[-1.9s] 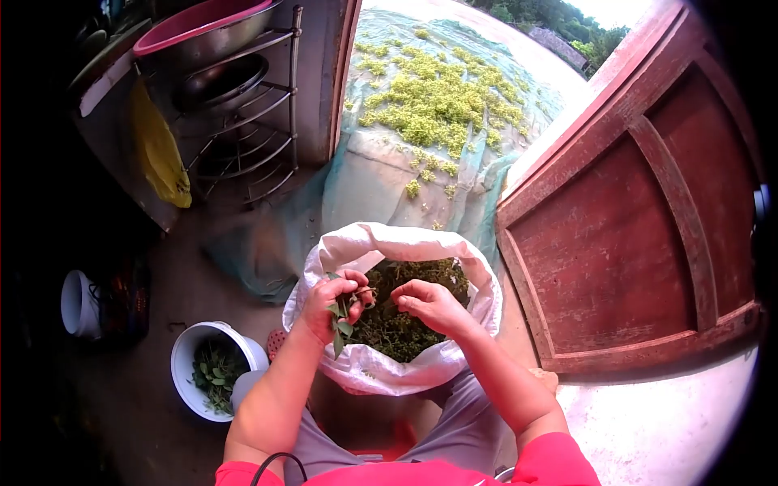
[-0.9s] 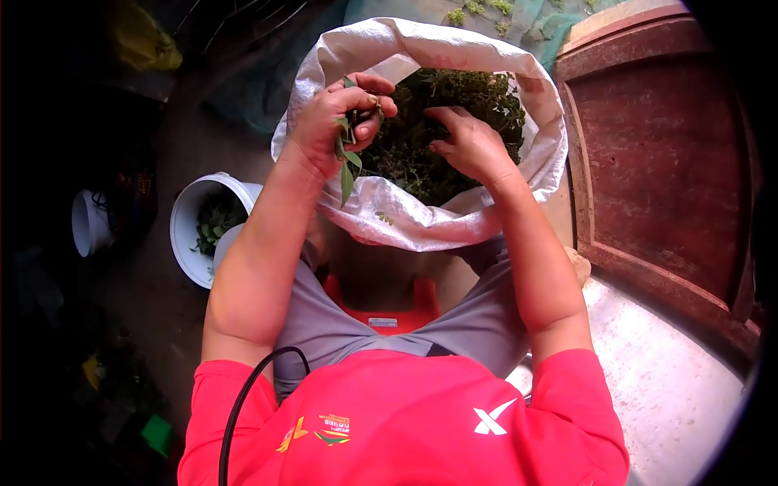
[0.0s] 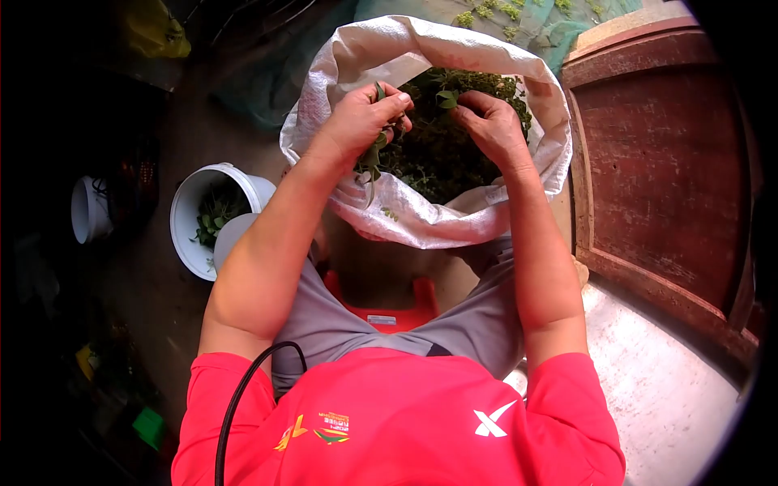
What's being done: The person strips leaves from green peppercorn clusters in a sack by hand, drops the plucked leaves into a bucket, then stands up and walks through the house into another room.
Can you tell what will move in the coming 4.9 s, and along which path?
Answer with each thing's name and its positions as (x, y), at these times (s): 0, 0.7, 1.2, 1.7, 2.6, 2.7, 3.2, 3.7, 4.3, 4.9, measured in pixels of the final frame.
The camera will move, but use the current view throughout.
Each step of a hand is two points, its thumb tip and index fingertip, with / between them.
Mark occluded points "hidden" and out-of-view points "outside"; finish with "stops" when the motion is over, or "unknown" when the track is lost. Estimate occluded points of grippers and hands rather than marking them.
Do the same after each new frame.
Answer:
bunch of green leaves: (374, 140) (380, 116) (381, 122) (398, 127) (405, 146) (407, 148) (406, 134) (404, 127) (385, 112) (390, 114)
left hand: (407, 95)/(409, 105) (396, 93)/(405, 93) (399, 95)/(407, 99) (412, 103)/(412, 109) (430, 111)/(432, 127) (430, 106)/(435, 124) (424, 105)/(427, 112) (416, 97)/(418, 106) (393, 91)/(401, 93) (398, 95)/(403, 99)
right hand: (453, 112)/(455, 105) (437, 115)/(425, 101) (458, 111)/(462, 110) (454, 81)/(458, 71) (462, 119)/(457, 109) (442, 134)/(437, 124) (451, 89)/(456, 111) (420, 148)/(425, 164) (453, 116)/(447, 101) (435, 105)/(450, 99)

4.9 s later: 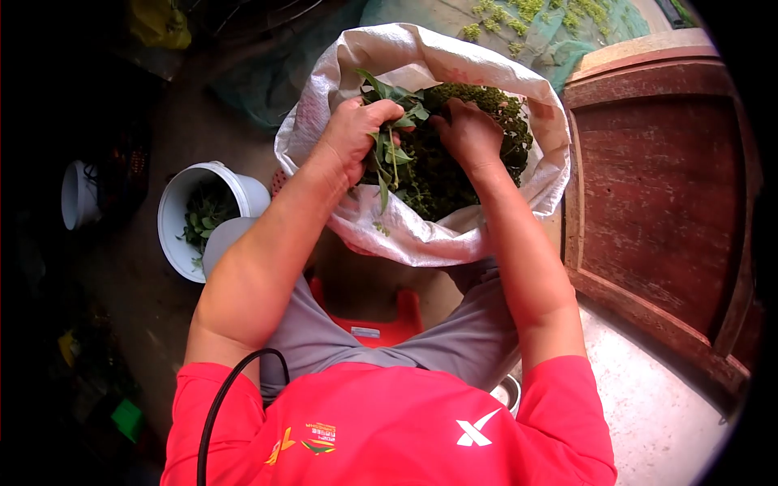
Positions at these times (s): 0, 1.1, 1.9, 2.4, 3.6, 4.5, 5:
bunch of green leaves: (389, 128) (412, 143) (405, 136) (403, 132) (398, 131) (391, 127) (411, 125)
left hand: (399, 108)/(404, 112) (442, 129)/(443, 130) (424, 124)/(428, 127) (415, 109)/(423, 118) (430, 110)/(428, 112) (419, 110)/(418, 108) (435, 141)/(432, 125)
right hand: (435, 119)/(451, 114) (465, 134)/(450, 105) (468, 154)/(472, 154) (452, 159)/(454, 145) (416, 187)/(424, 173) (427, 170)/(423, 159) (444, 143)/(439, 140)

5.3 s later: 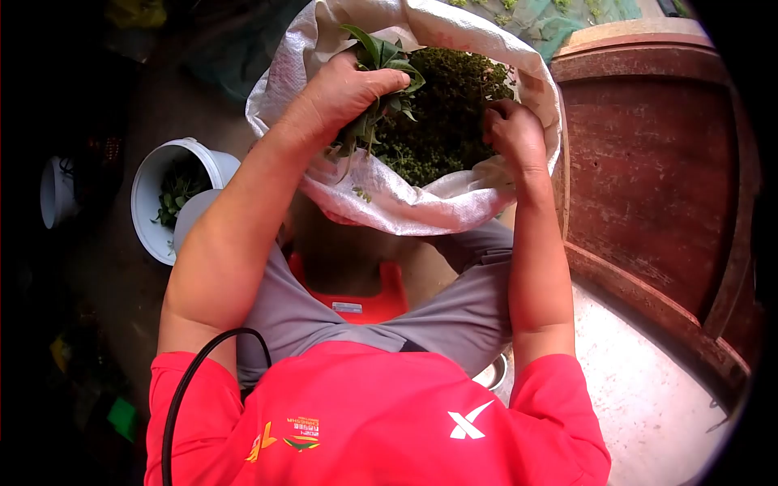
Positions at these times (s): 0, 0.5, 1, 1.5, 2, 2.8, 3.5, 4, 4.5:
bunch of green leaves: (379, 85) (378, 85) (393, 96) (389, 94) (395, 104) (390, 96) (393, 100) (385, 93) (360, 90)
left hand: (411, 73)/(406, 63) (410, 85)/(409, 77) (418, 94)/(417, 87) (412, 93)/(410, 88) (426, 118)/(423, 105) (418, 94)/(416, 86) (431, 90)/(427, 93) (403, 75)/(411, 83) (354, 57)/(396, 58)
right hand: (484, 110)/(482, 115) (464, 125)/(464, 126) (483, 88)/(485, 84) (483, 88)/(489, 86) (423, 94)/(424, 81) (479, 115)/(491, 95) (500, 85)/(484, 70) (494, 79)/(483, 62) (501, 77)/(497, 58)

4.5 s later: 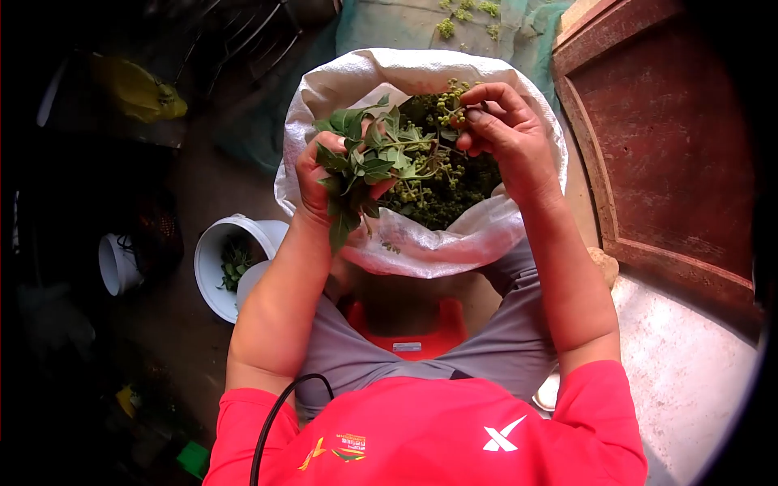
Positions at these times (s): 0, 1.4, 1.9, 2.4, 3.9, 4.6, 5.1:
bunch of green leaves: (355, 164) (368, 159) (344, 146) (340, 147) (420, 144) (374, 133) (376, 127)
green peppercorn cluster: (447, 112) (416, 109) (424, 203) hidden hidden hidden hidden
leafy peppercorn sprig: hidden hidden hidden hidden (451, 122) (417, 176) (410, 159)
left hand: (340, 137)/(377, 126) (380, 140)/(391, 127) (343, 126)/(357, 116) (335, 120)/(360, 105) (445, 169)/(442, 149) (413, 149)/(411, 136) (414, 144)/(415, 135)
right hand: (476, 109)/(469, 90) (441, 128)/(432, 96) (443, 183)/(440, 185) (471, 98)/(462, 99) (454, 142)/(455, 151) (437, 155)/(426, 138) (430, 143)/(431, 142)

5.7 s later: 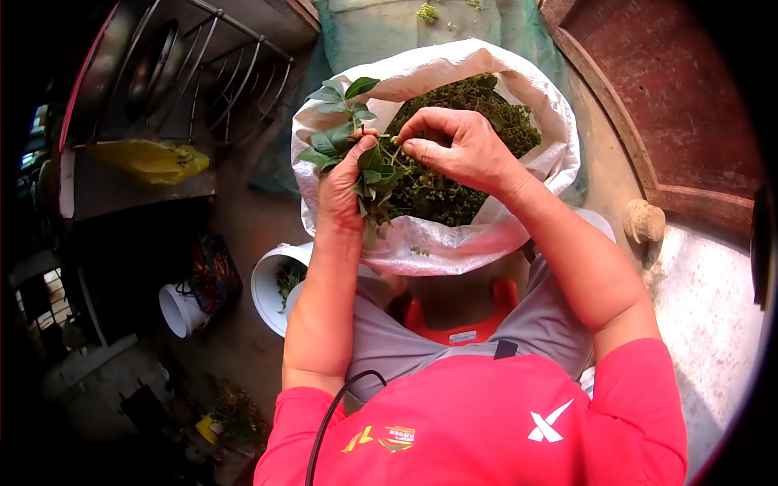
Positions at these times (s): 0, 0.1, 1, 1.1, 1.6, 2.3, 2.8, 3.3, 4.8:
bunch of green leaves: (353, 148) (357, 149) (368, 155) (372, 156) (351, 156) (287, 300) (293, 287) stops
leafy peppercorn sprig: (389, 152) (392, 158) (404, 110) (402, 101) (378, 96) hidden hidden hidden hidden
left hand: (367, 141)/(367, 133) (373, 140)/(371, 132) (373, 142)/(380, 132) (377, 146)/(389, 137) (345, 130)/(355, 125) (282, 300)/(272, 294) (259, 264)/(258, 255) (430, 195)/(426, 182) (418, 159)/(416, 154)
right hand: (412, 149)/(412, 141) (409, 162)/(404, 148) (420, 142)/(422, 139) (425, 135)/(427, 130) (440, 142)/(441, 135) (431, 162)/(430, 150) (447, 142)/(445, 133) (452, 176)/(451, 167) (438, 142)/(430, 133)

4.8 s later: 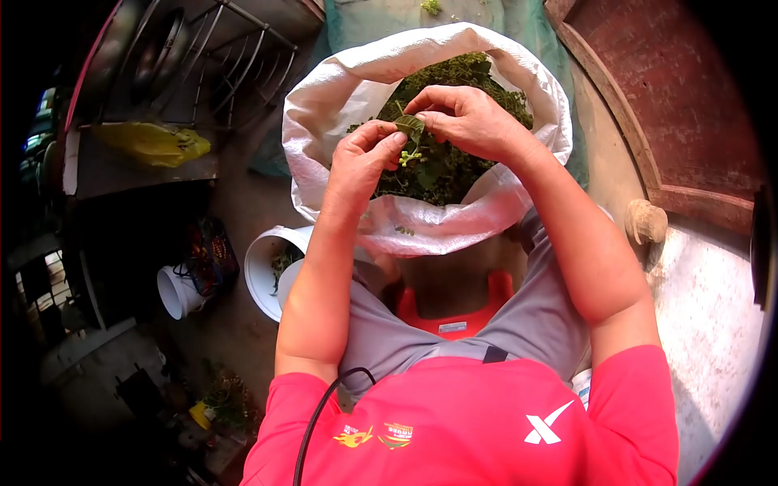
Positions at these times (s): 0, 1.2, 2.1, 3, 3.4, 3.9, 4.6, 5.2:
peppercorn sprig with a few leaves: (413, 146) (403, 145) (392, 126) (426, 86) (432, 94) (419, 107) (413, 96) (406, 105)
left hand: (403, 136)/(403, 133) (374, 124)/(380, 121) (352, 114)/(359, 110) (352, 113)/(358, 114) (372, 116)/(378, 119) (386, 126)/(389, 128) (401, 139)/(403, 140) (398, 132)/(403, 124)
right hand: (424, 119)/(417, 112) (416, 126)/(411, 118) (419, 137)/(414, 131) (457, 78)/(454, 73) (457, 89)/(455, 82) (445, 102)/(441, 92) (448, 94)/(441, 89) (432, 103)/(426, 96)

